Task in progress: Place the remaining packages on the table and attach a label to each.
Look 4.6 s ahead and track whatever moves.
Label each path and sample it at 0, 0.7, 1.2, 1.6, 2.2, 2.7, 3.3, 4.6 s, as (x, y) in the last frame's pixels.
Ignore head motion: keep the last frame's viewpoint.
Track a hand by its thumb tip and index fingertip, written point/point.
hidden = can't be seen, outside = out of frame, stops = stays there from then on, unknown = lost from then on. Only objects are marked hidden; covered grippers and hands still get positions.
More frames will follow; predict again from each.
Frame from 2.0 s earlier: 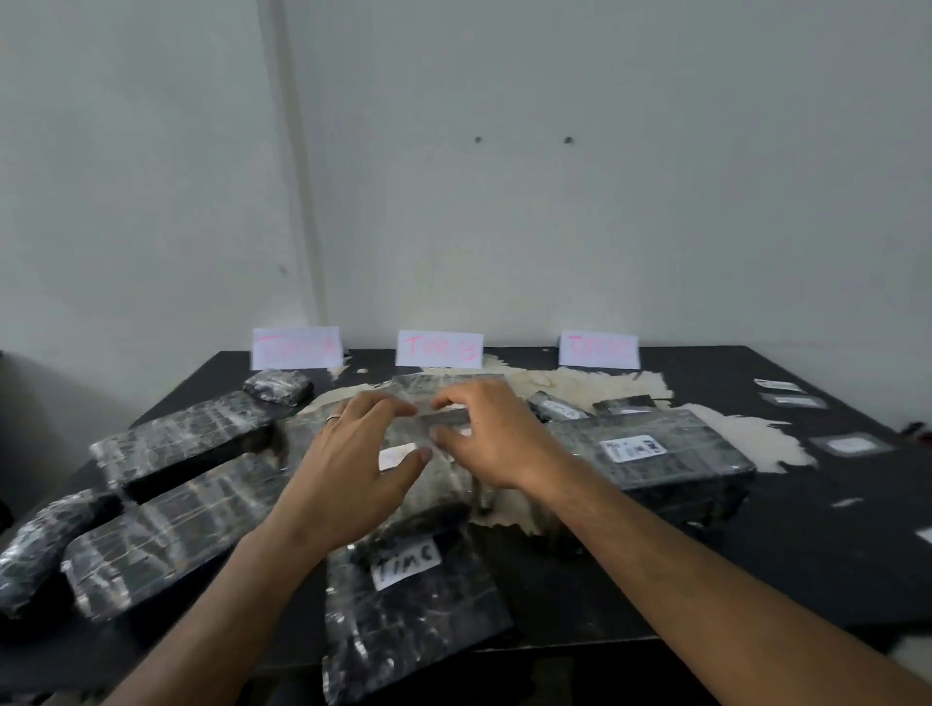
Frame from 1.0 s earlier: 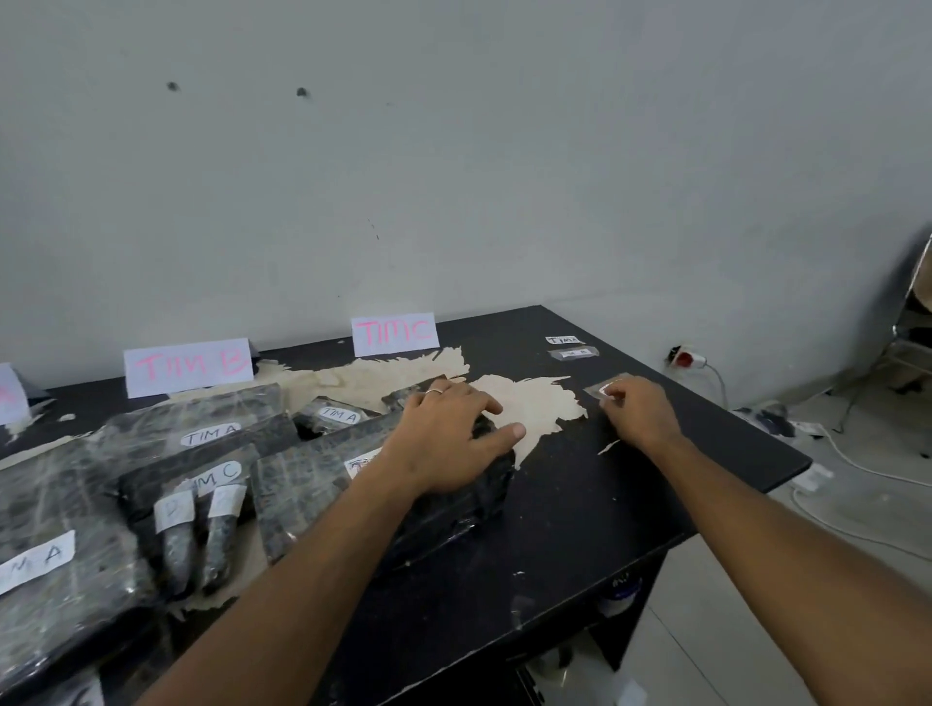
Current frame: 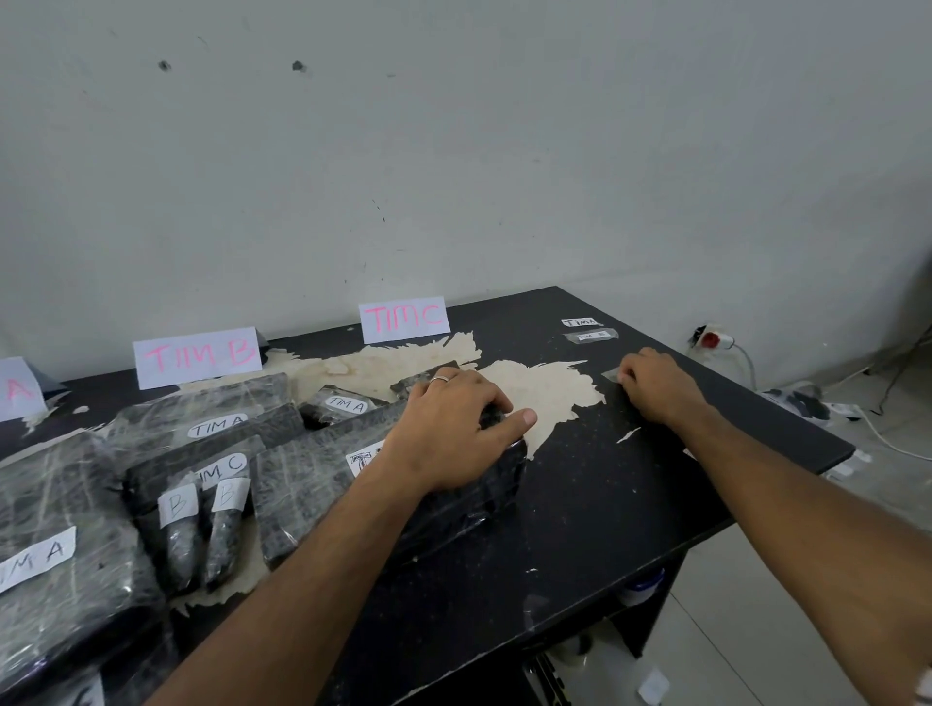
oval TIM C label on clear tape: (617, 374) (622, 373) (616, 374) (624, 375) (625, 359) (609, 353) (450, 341) outside
left hand: (529, 408)/(510, 416) (528, 407)/(511, 418) (528, 405)/(512, 418) (528, 408)/(510, 418) (529, 410)/(510, 413) (527, 393)/(514, 387) (444, 318)/(446, 356) outside
right hand: (625, 371)/(623, 379) (631, 372)/(633, 386) (631, 372)/(628, 377) (622, 377)/(622, 383) (634, 360)/(637, 376) (622, 326)/(616, 338) (449, 315)/(453, 336) outside

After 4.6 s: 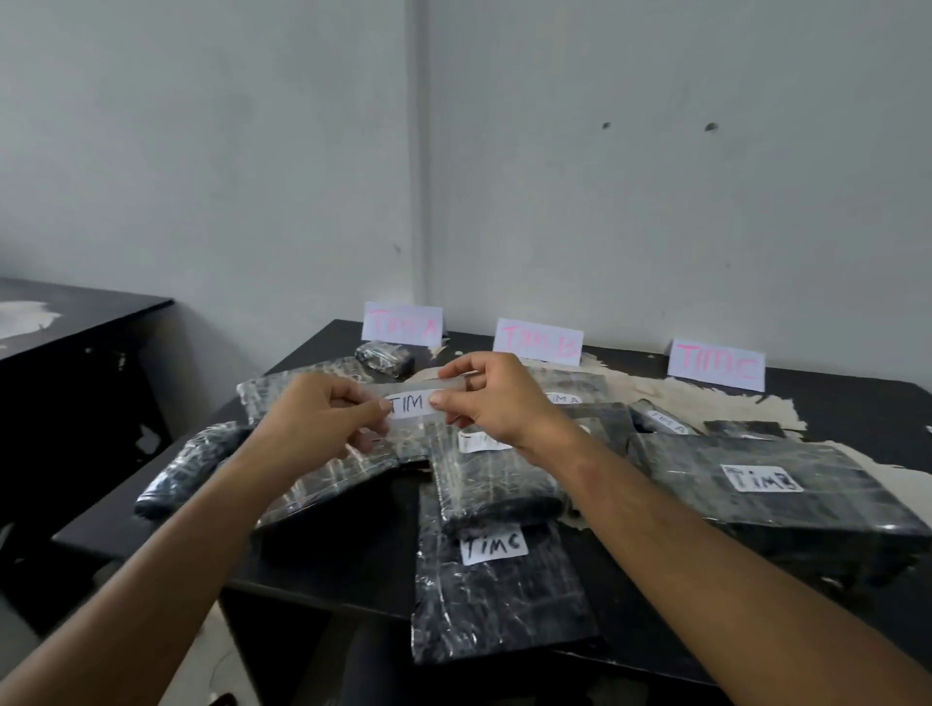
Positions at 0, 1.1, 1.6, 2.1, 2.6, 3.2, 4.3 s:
oval TIM C label on clear tape: (412, 403) (306, 459) (309, 464) (310, 465) (313, 464) hidden hidden
left hand: (387, 405)/(382, 413) (268, 465)/(234, 496) (275, 475)/(224, 496) (284, 477)/(283, 475) (284, 481)/(284, 471) (380, 429)/(375, 422) outside
right hand: (436, 402)/(444, 383) (320, 448)/(329, 423) (326, 455)/(343, 428) (347, 449)/(336, 444) (352, 444)/(350, 448) (411, 401)/(408, 406) outside

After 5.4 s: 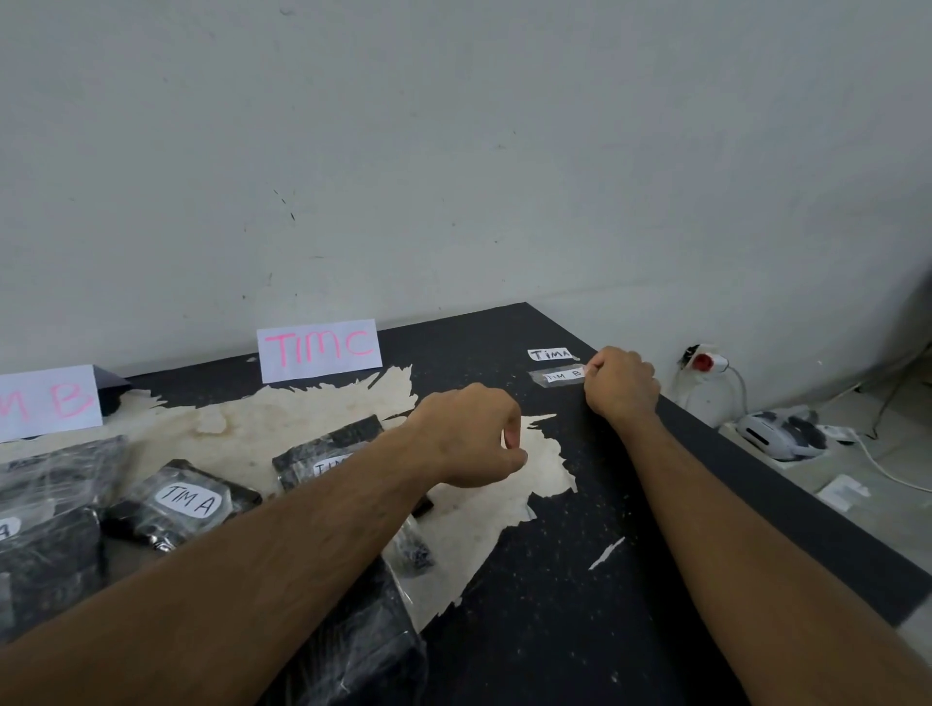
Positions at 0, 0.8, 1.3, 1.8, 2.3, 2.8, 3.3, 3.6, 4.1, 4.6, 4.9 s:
white TIM B label on clear tape: (562, 376) (561, 355) (527, 326) (164, 340) hidden hidden hidden hidden hidden hidden hidden
left hand: (531, 446)/(515, 444) (517, 409)/(499, 399) (514, 350)/(504, 360) (209, 345)/(217, 366) outside unknown
right hand: (595, 366)/(593, 369) (600, 334)/(593, 342) (571, 317)/(571, 317) (302, 330)/(318, 324) outside outside outside outside outside outside outside

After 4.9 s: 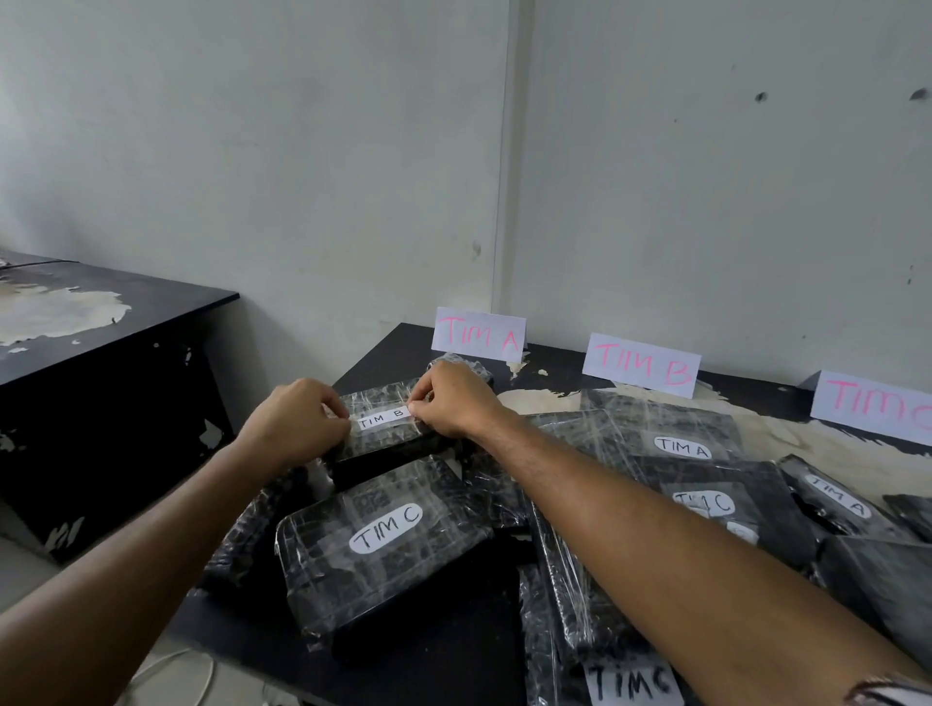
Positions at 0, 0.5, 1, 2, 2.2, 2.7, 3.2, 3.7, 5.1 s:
black wrapped cylindrical package: (248, 531) hidden hidden (272, 462) (393, 434) (647, 482) hidden hidden hidden
left hand: (340, 422)/(350, 423) (355, 406)/(344, 404) (349, 406)/(344, 402) (314, 458)/(295, 410) (412, 449)/(399, 394) (640, 502)/(643, 437) (822, 487)/(819, 439) outside outside
right hand: (416, 404)/(409, 410) (411, 397)/(423, 394) (422, 394)/(426, 392) (379, 400)/(391, 401) (433, 390)/(445, 392) (651, 416)/(661, 429) (817, 427)/(827, 450) outside outside

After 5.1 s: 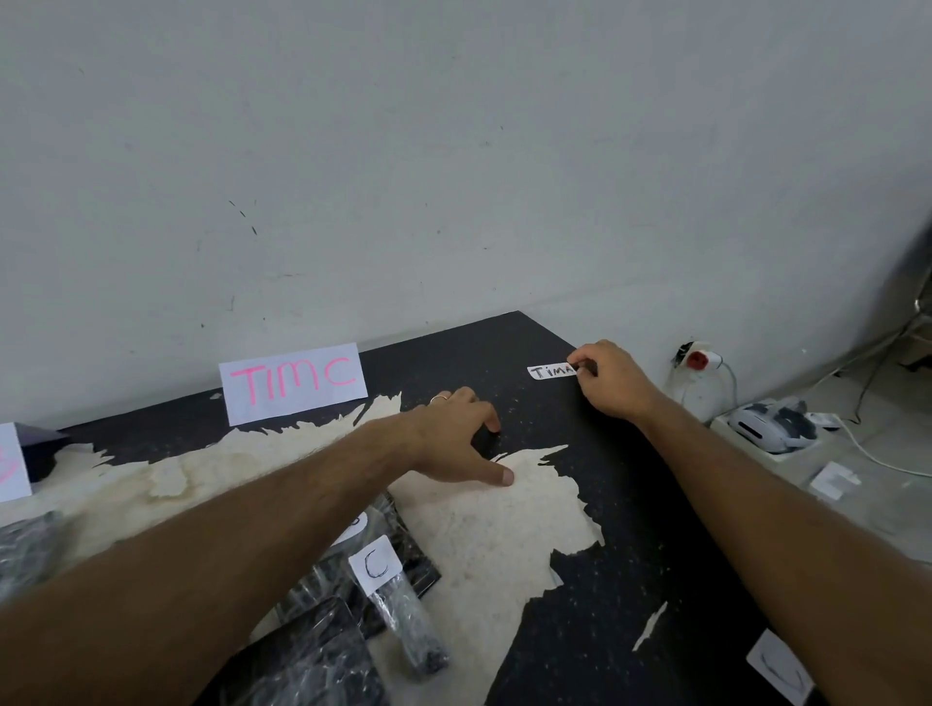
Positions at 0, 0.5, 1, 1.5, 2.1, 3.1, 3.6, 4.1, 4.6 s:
white TIM A label: (553, 371) (551, 372) (558, 370) (557, 365) (557, 357) outside hidden hidden outside
left hand: (511, 473)/(496, 427) (537, 388)/(518, 374) (540, 367)/(532, 371) (532, 358)/(529, 352) (532, 359)/(537, 362) outside unknown
right hand: (586, 370)/(569, 371) (585, 368)/(562, 368) (597, 362)/(573, 364) (583, 366)/(566, 359) (568, 348)/(561, 358) (17, 432)/(33, 437) unknown

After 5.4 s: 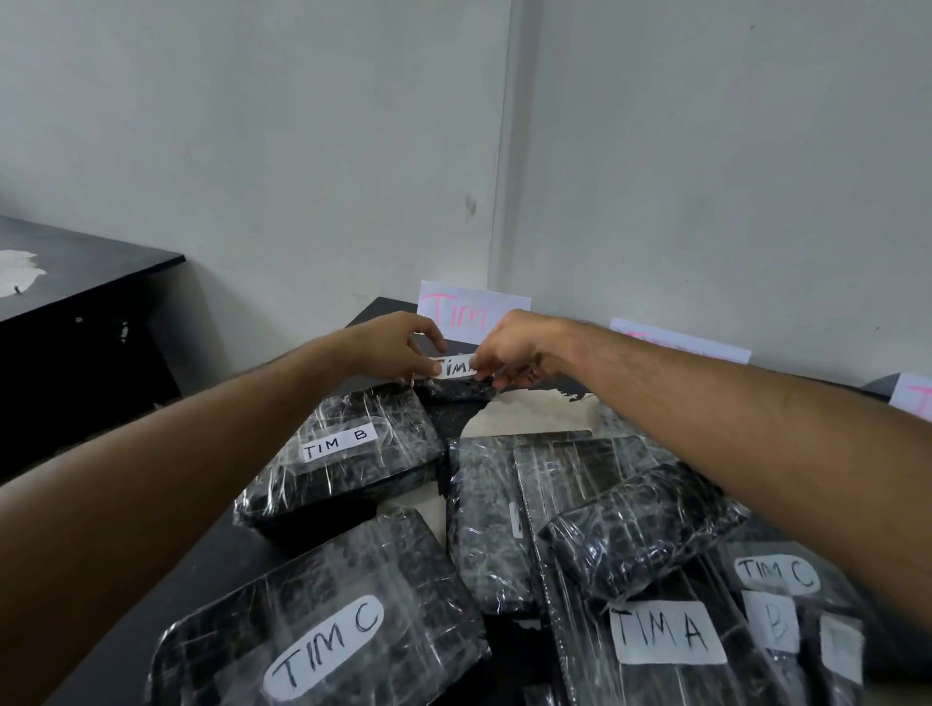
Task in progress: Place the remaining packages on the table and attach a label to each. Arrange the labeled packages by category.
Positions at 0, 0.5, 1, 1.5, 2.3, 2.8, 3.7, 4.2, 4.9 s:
white TIM A label: (457, 367) (456, 367) (457, 372) (458, 371) (469, 391) (480, 410) stops
black wrapped cylindrical package: (641, 530) (641, 530) (641, 530) (641, 530) (641, 530) (625, 526) (725, 491) (767, 525) (784, 542)
flat black wrapped package marked TIM A: (658, 626) (658, 626) (658, 626) (658, 626) (658, 626) (663, 662) (698, 590) (714, 628) (730, 658)
left hand: (437, 371)/(439, 356) (432, 372)/(433, 364) (437, 376)/(444, 371) (435, 378)/(444, 368) (499, 537)/(535, 433) (617, 693)/(585, 489) (710, 683)/(617, 444) outside/(569, 620) outside
right hand: (473, 366)/(475, 369) (474, 363)/(475, 369) (478, 371)/(483, 370) (478, 385)/(473, 366) (585, 466)/(602, 413) (610, 658)/(636, 468) (823, 557)/(802, 443) (814, 617)/(803, 553) outside/(752, 672)

